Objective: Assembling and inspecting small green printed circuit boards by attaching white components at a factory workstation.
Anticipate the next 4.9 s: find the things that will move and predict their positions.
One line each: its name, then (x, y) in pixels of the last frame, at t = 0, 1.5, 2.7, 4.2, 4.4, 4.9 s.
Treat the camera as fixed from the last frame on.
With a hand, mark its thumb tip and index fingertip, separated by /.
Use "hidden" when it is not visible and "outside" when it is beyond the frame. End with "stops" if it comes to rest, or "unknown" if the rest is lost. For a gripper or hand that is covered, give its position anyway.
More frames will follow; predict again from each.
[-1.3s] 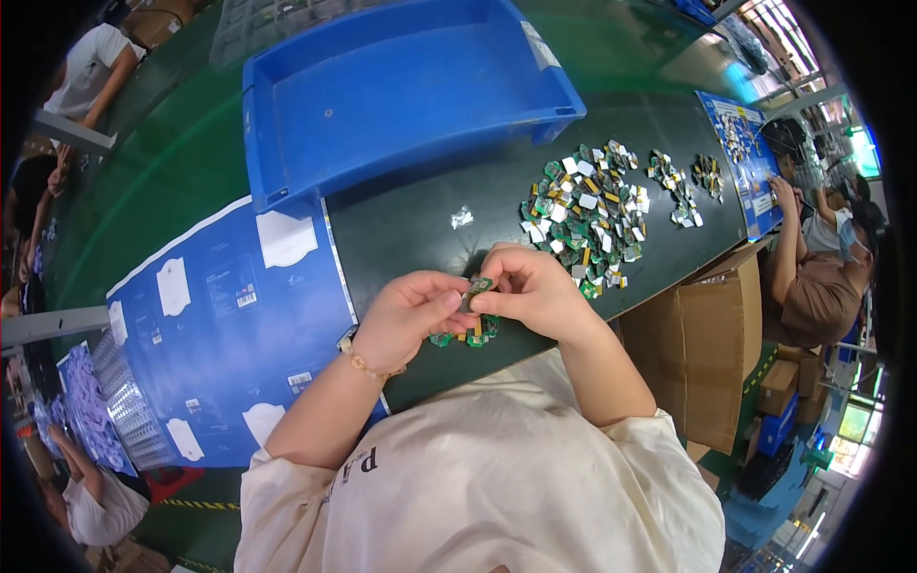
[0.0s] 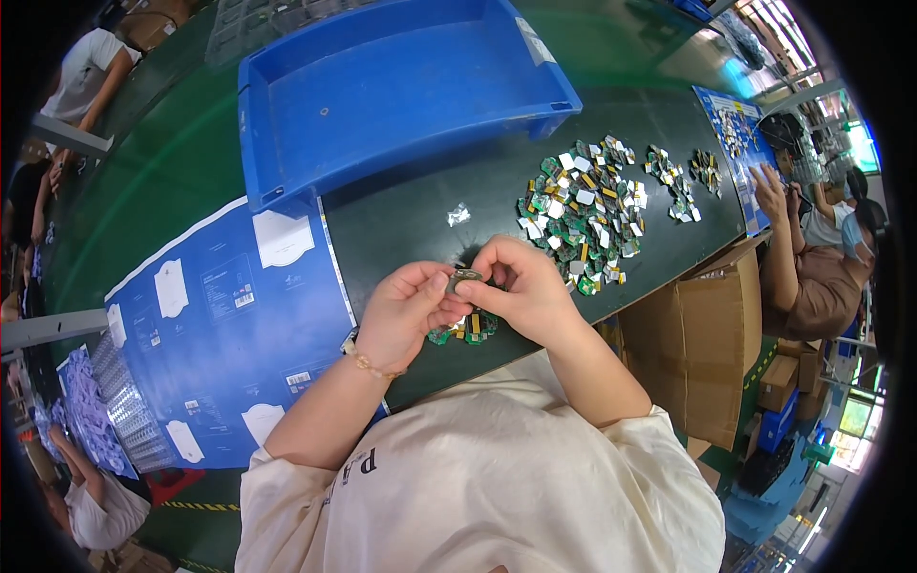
small green circuit board with white component: (461, 281) (451, 259) (418, 251) hidden hidden hidden
small green circuit board with white component: hidden hidden hidden (538, 283) (455, 284) (444, 275)
left hand: (435, 273)/(454, 273) (438, 285)/(443, 270) (418, 264)/(426, 253) (453, 302)/(465, 305) (438, 285)/(455, 295) (432, 276)/(440, 275)
right hand: (462, 291)/(481, 282) (470, 268)/(476, 262) (468, 217)/(472, 210) (514, 272)/(519, 266) (470, 298)/(477, 289) (459, 293)/(465, 286)

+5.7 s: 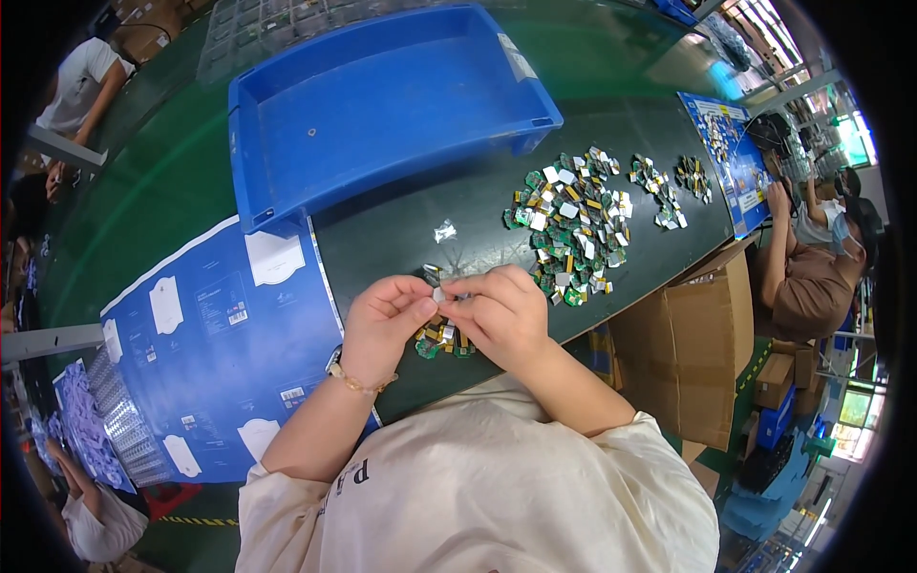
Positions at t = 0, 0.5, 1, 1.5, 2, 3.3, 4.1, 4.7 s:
small green circuit board with white component: (436, 291) (438, 292) (423, 275) (432, 278) (431, 282) (452, 300) (447, 299) (443, 294)
left hand: (429, 301)/(429, 291) (428, 303)/(437, 290) (410, 287)/(423, 269) (407, 291)/(426, 265) (402, 285)/(417, 265) (423, 302)/(438, 295) (421, 296)/(437, 289) (416, 289)/(435, 285)
right hand: (449, 311)/(456, 307) (452, 305)/(446, 289) (468, 274)/(477, 273) (491, 218)/(476, 197) (469, 278)/(453, 259) (456, 305)/(463, 295) (453, 300)/(464, 293) (449, 297)/(464, 288)

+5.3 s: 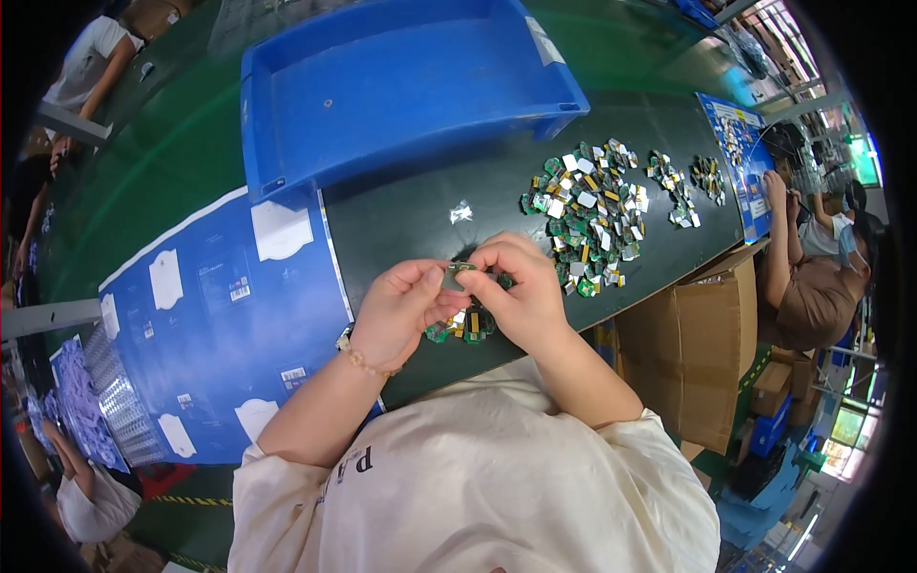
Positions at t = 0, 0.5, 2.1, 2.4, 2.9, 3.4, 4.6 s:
small green circuit board with white component: (458, 268) (463, 272) (445, 247) (438, 259) hidden hidden hidden
left hand: (431, 269)/(449, 268) (454, 288)/(460, 284) (439, 268)/(442, 239) (430, 270)/(439, 260) (386, 317)/(396, 296) unknown
right hand: (462, 280)/(476, 272) (468, 278)/(480, 268) (479, 284)/(487, 281) (482, 213)/(482, 206) (545, 220)/(546, 199) (611, 240)/(609, 229) (615, 294)/(611, 292)

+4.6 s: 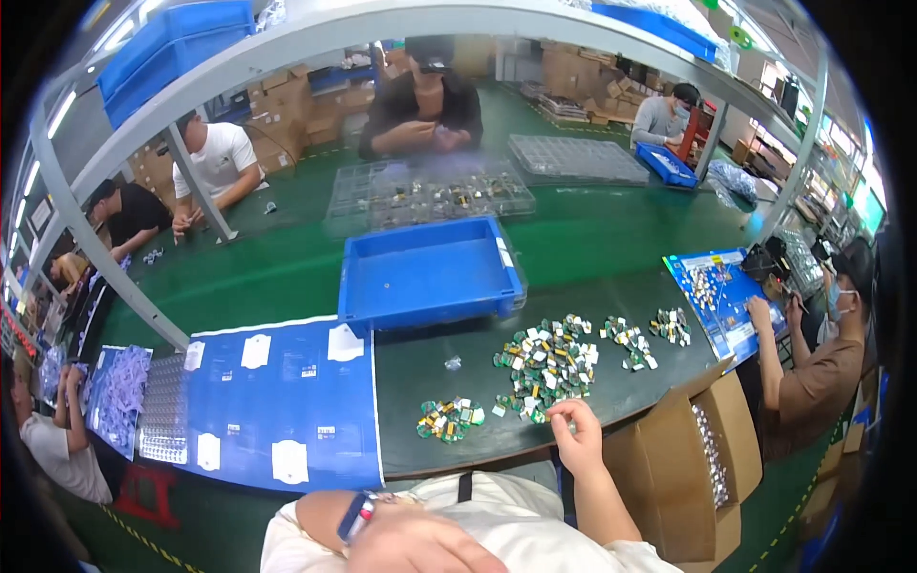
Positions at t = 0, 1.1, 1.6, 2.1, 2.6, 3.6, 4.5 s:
small green circuit board with white component: hidden hidden hidden (451, 384) (445, 380) (435, 374) hidden
left hand: outside (440, 412)/(435, 424) (448, 415)/(440, 422) (446, 396)/(457, 401) (440, 389)/(442, 383) (430, 372)/(436, 369) (442, 382)/(448, 374)
right hand: (557, 415)/(554, 414) (572, 396)/(574, 389) (575, 377)/(578, 375) (458, 389)/(462, 379) (448, 383)/(455, 380) (447, 391)/(440, 376) (451, 384)/(447, 373)

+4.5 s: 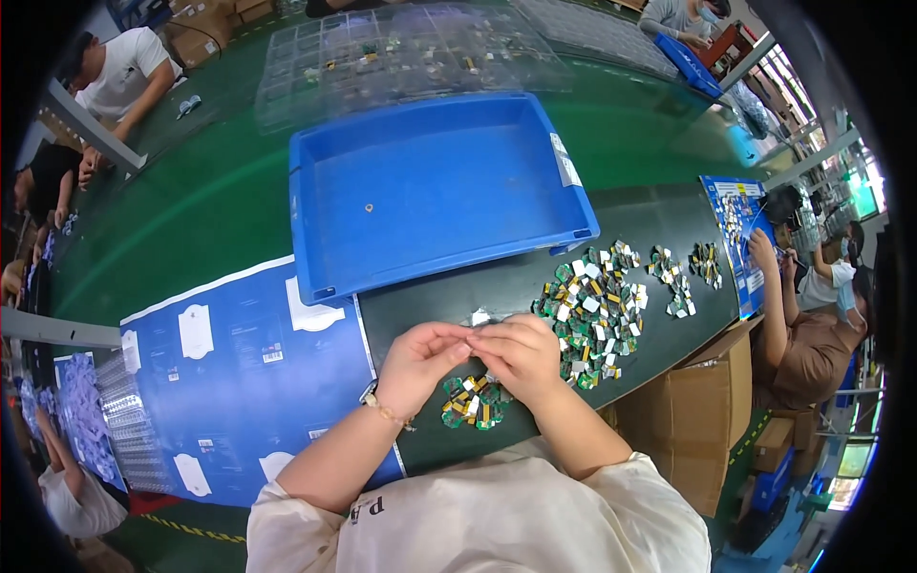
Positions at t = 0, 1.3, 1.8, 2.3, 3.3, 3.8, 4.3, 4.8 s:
small green circuit board with white component: hidden hidden (474, 369) (472, 362) (490, 364) stops
left hand: (463, 349)/(468, 333) (478, 351)/(480, 345) (468, 367)/(465, 357) (449, 350)/(459, 352) (464, 361)/(482, 360) (457, 357)/(474, 353) (461, 357)/(478, 353) (474, 370)/(477, 366)
right hand: (475, 351)/(474, 342) (540, 255)/(539, 239) (493, 341)/(483, 321) (492, 364)/(488, 355) (486, 375)/(493, 371) (484, 368)/(493, 369) (486, 370)/(499, 370) (492, 369)/(509, 356)

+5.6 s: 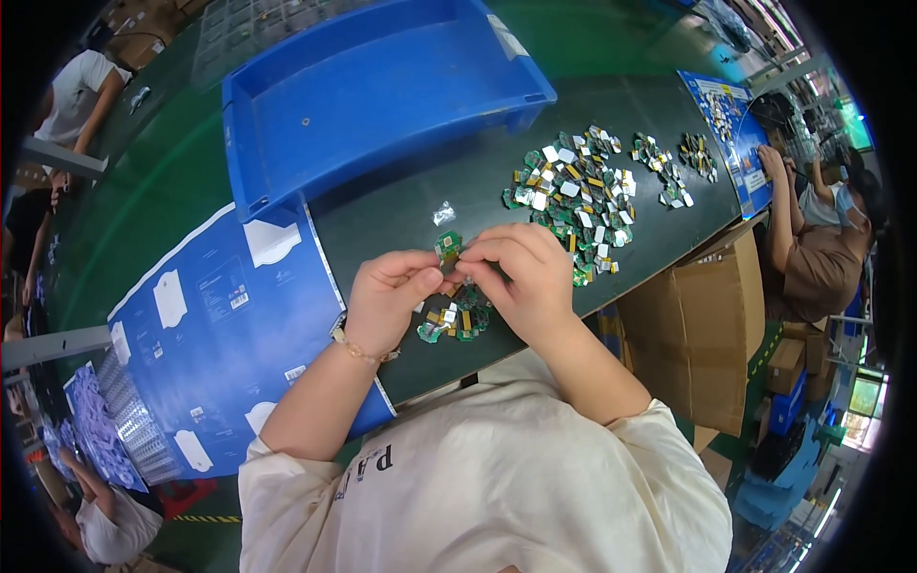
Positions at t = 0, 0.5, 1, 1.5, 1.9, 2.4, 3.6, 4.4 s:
small green circuit board with white component: (449, 249) (453, 253) (430, 234) (423, 229) (415, 223) (402, 236) (397, 272) hidden
left hand: (433, 273)/(445, 263) (441, 281)/(446, 259) (422, 254)/(430, 232) (406, 253)/(413, 232) (407, 248)/(411, 222) (393, 254)/(400, 226) (393, 287)/(396, 274) (428, 332)/(434, 268)
right hand: (467, 266)/(475, 259) (470, 262)/(475, 259) (449, 270)/(448, 230) (445, 269)/(452, 255) (441, 270)/(437, 237) (433, 272)/(439, 261) (453, 224)/(469, 178) (526, 282)/(533, 272)

